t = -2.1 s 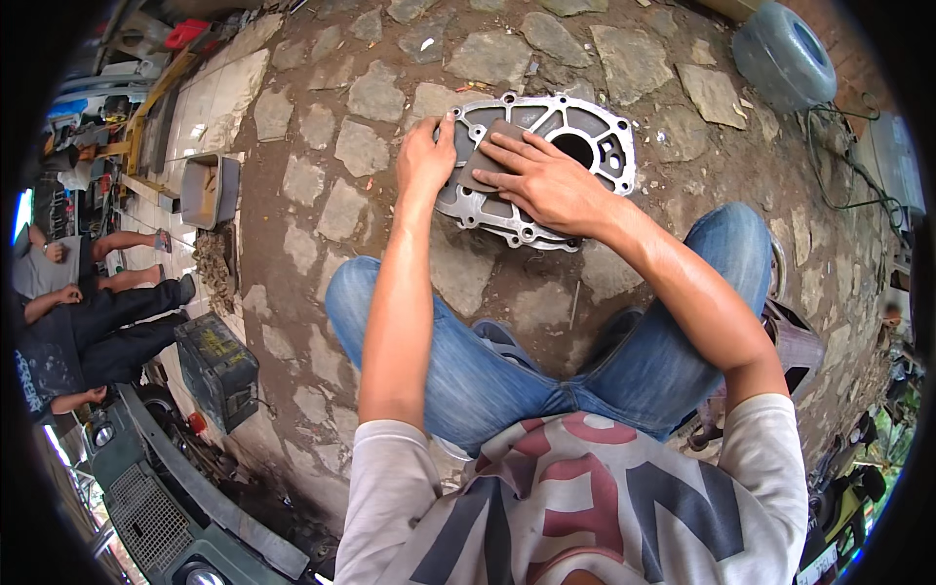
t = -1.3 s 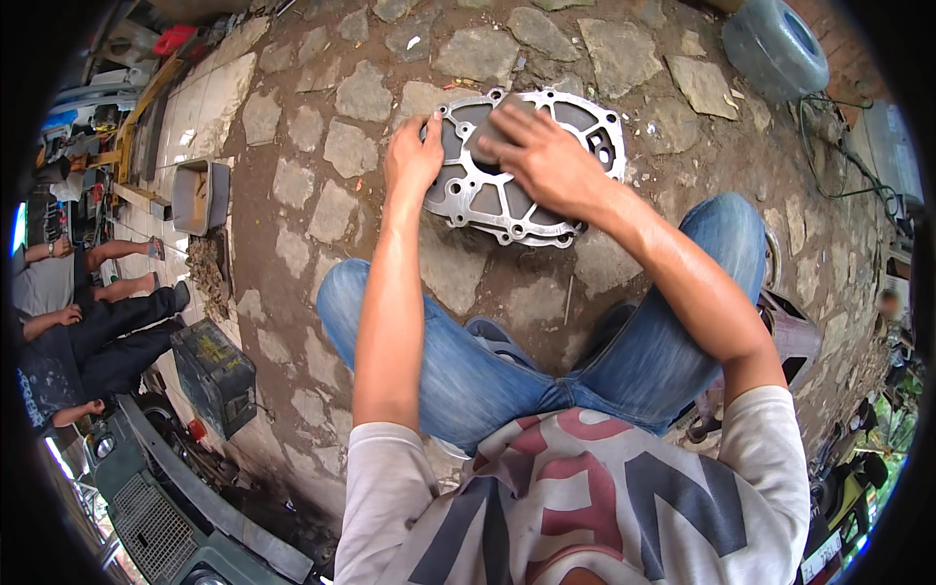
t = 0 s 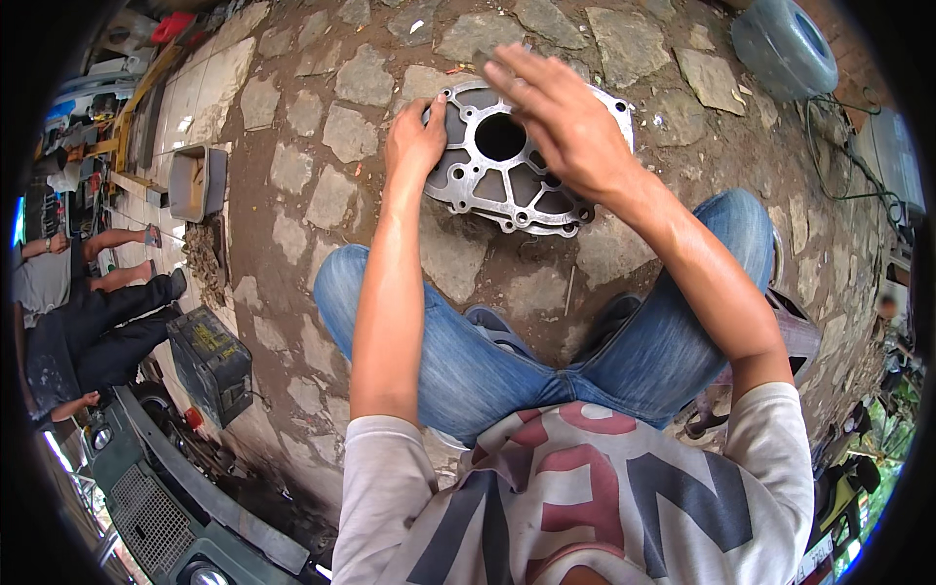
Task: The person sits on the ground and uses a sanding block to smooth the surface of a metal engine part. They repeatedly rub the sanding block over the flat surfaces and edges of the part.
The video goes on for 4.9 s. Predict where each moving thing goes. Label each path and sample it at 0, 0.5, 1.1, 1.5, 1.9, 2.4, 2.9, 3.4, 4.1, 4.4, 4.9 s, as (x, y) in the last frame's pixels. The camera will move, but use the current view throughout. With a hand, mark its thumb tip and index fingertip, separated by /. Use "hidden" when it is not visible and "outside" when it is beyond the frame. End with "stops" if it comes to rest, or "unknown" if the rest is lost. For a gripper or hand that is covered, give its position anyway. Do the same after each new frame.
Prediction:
gray-brown sanding pad: (505, 70) (465, 181) (471, 175) (492, 156) (489, 188) (524, 193) (517, 196) (491, 166) (507, 162) (508, 157) (497, 166)
right hand: (505, 125)/(482, 79) (481, 213)/(455, 184) (482, 212)/(456, 182) (501, 207)/(477, 174) (495, 234)/(471, 202) (535, 235)/(507, 204) (531, 227)/(501, 201) (502, 204)/(474, 169) (518, 199)/(496, 175) (519, 195)/(495, 167) (507, 198)/(483, 166)

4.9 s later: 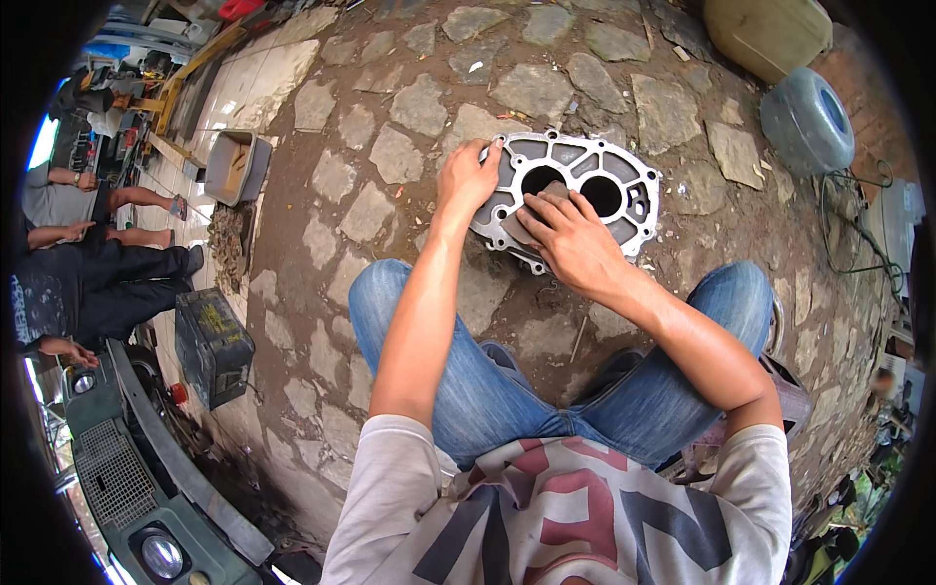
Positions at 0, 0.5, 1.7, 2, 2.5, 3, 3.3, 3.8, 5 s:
gray-brown sanding pad: (535, 214) (542, 230) (568, 208) (541, 230) (523, 209) (531, 206) (533, 198) (517, 219) (521, 196)
right hand: (539, 244)/(523, 211) (532, 262)/(530, 227) (556, 241)/(546, 207) (532, 261)/(521, 232) (526, 248)/(510, 213) (532, 241)/(517, 204) (534, 236)/(521, 199) (522, 254)/(508, 220) (525, 235)/(508, 201)

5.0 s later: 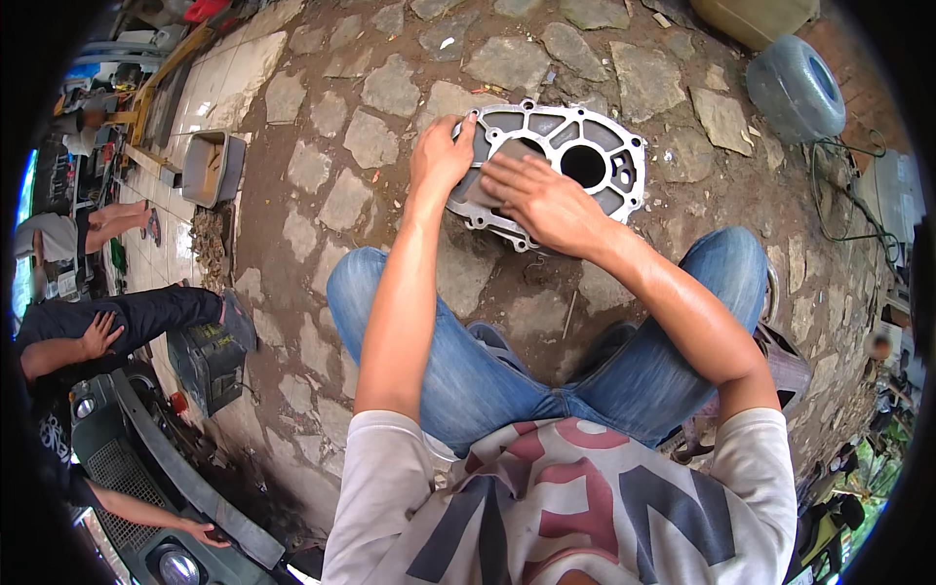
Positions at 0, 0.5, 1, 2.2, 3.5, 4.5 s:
gray-brown sanding pad: (499, 174) (483, 216) (483, 220) (536, 158) (498, 148) (509, 144)
right hand: (505, 214)/(485, 180) (493, 248)/(470, 218) (491, 255)/(466, 225) (528, 176)/(523, 142) (503, 196)/(477, 166) (511, 180)/(493, 148)

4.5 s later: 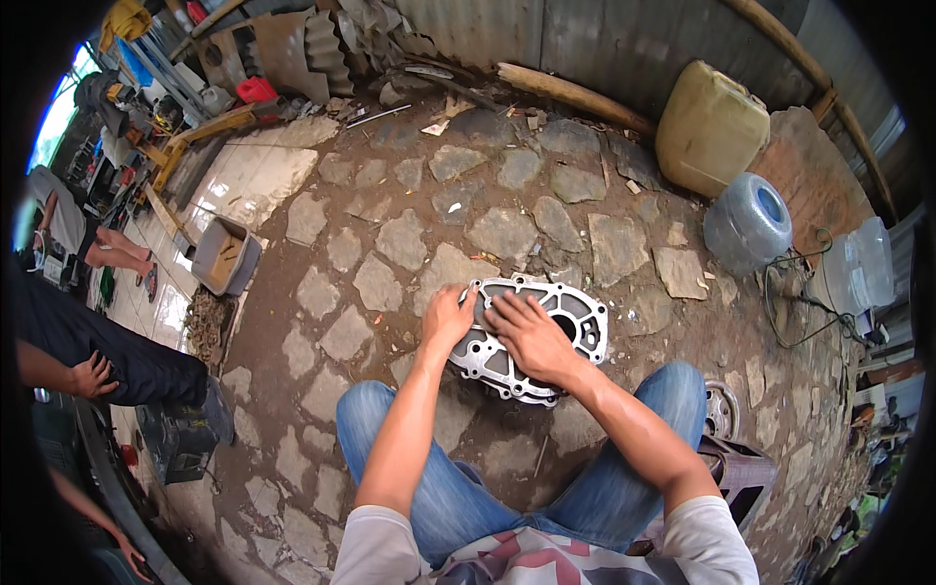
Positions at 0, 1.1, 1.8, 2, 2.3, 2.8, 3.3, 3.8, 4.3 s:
right hand: (500, 339)/(488, 310) (505, 331)/(494, 303) (494, 352)/(480, 326) (509, 329)/(498, 300) (501, 337)/(489, 309) (509, 339)/(495, 307) (489, 366)/(496, 305) (482, 377)/(484, 316) (484, 369)/(488, 309)

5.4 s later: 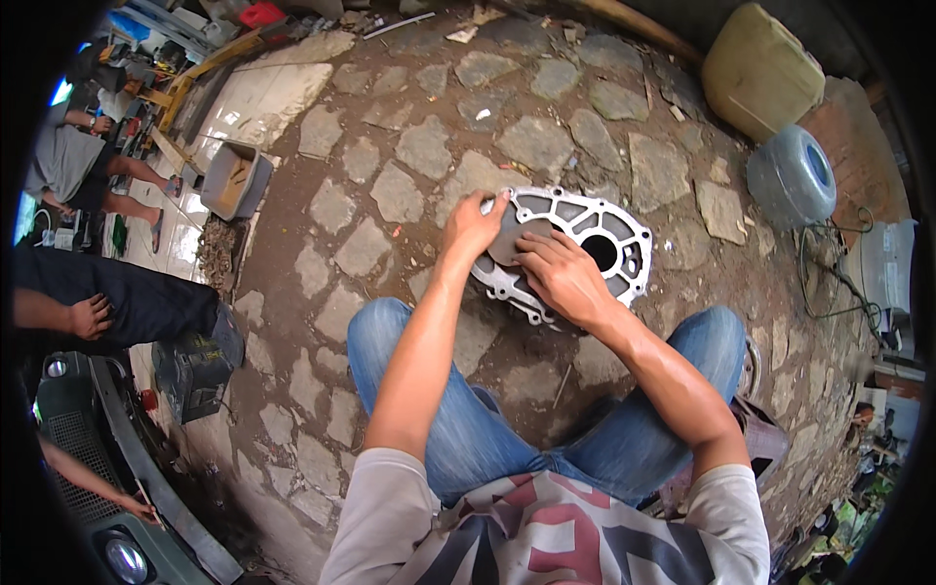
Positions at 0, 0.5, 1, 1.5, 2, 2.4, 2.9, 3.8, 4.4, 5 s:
gray-brown sanding pad: (516, 241) (535, 218) (538, 228) (547, 217) (544, 220) (546, 217) (544, 223) (546, 221) (546, 221) (547, 210)
right hand: (530, 272)/(518, 251) (547, 253)/(548, 232) (526, 270)/(529, 220) (530, 271)/(543, 209) (524, 264)/(537, 208) (537, 259)/(544, 203) (550, 256)/(544, 216) (559, 244)/(552, 211) (561, 239)/(555, 208) (571, 209)/(576, 191)

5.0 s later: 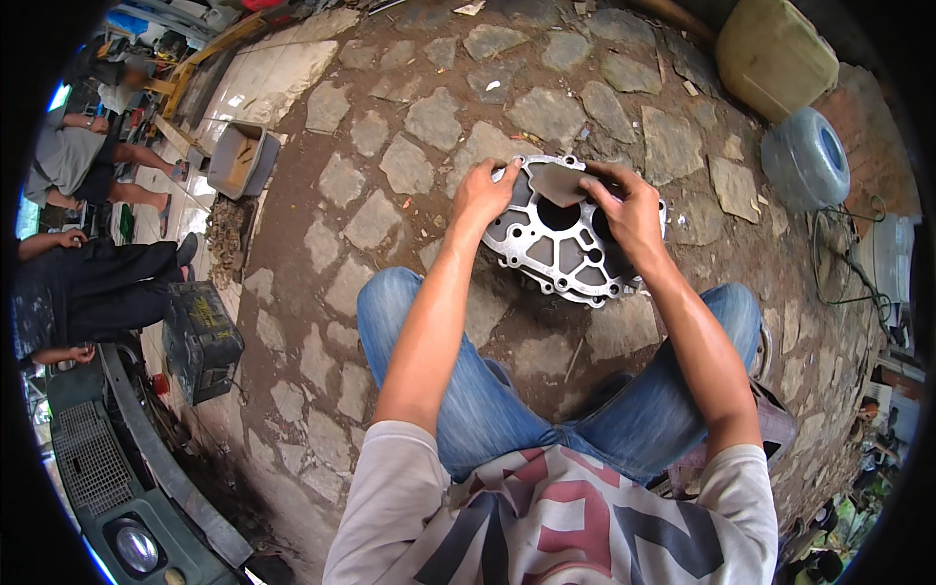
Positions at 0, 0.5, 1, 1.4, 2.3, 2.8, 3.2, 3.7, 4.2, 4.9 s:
gray-brown sanding pad: (562, 184) (556, 190) (555, 185) (549, 204) (565, 183) (550, 183) (539, 187) (577, 209) (609, 192) (567, 205)
left hand: (518, 162)/(500, 166) (516, 161)/(498, 165) (515, 161)/(497, 167) (514, 159)/(495, 165) (512, 160)/(493, 164) (500, 163)/(479, 167) (507, 171)/(475, 166) (527, 206)/(504, 201) (529, 207)/(514, 205) (530, 204)/(544, 163)
right hand: (586, 184)/(591, 166) (558, 235)/(549, 195) (555, 220)/(558, 204) (533, 268)/(541, 196) (560, 214)/(555, 177) (544, 209)/(546, 176) (554, 204)/(543, 176) (608, 236)/(582, 199) (609, 211)/(593, 177) (562, 239)/(555, 198)

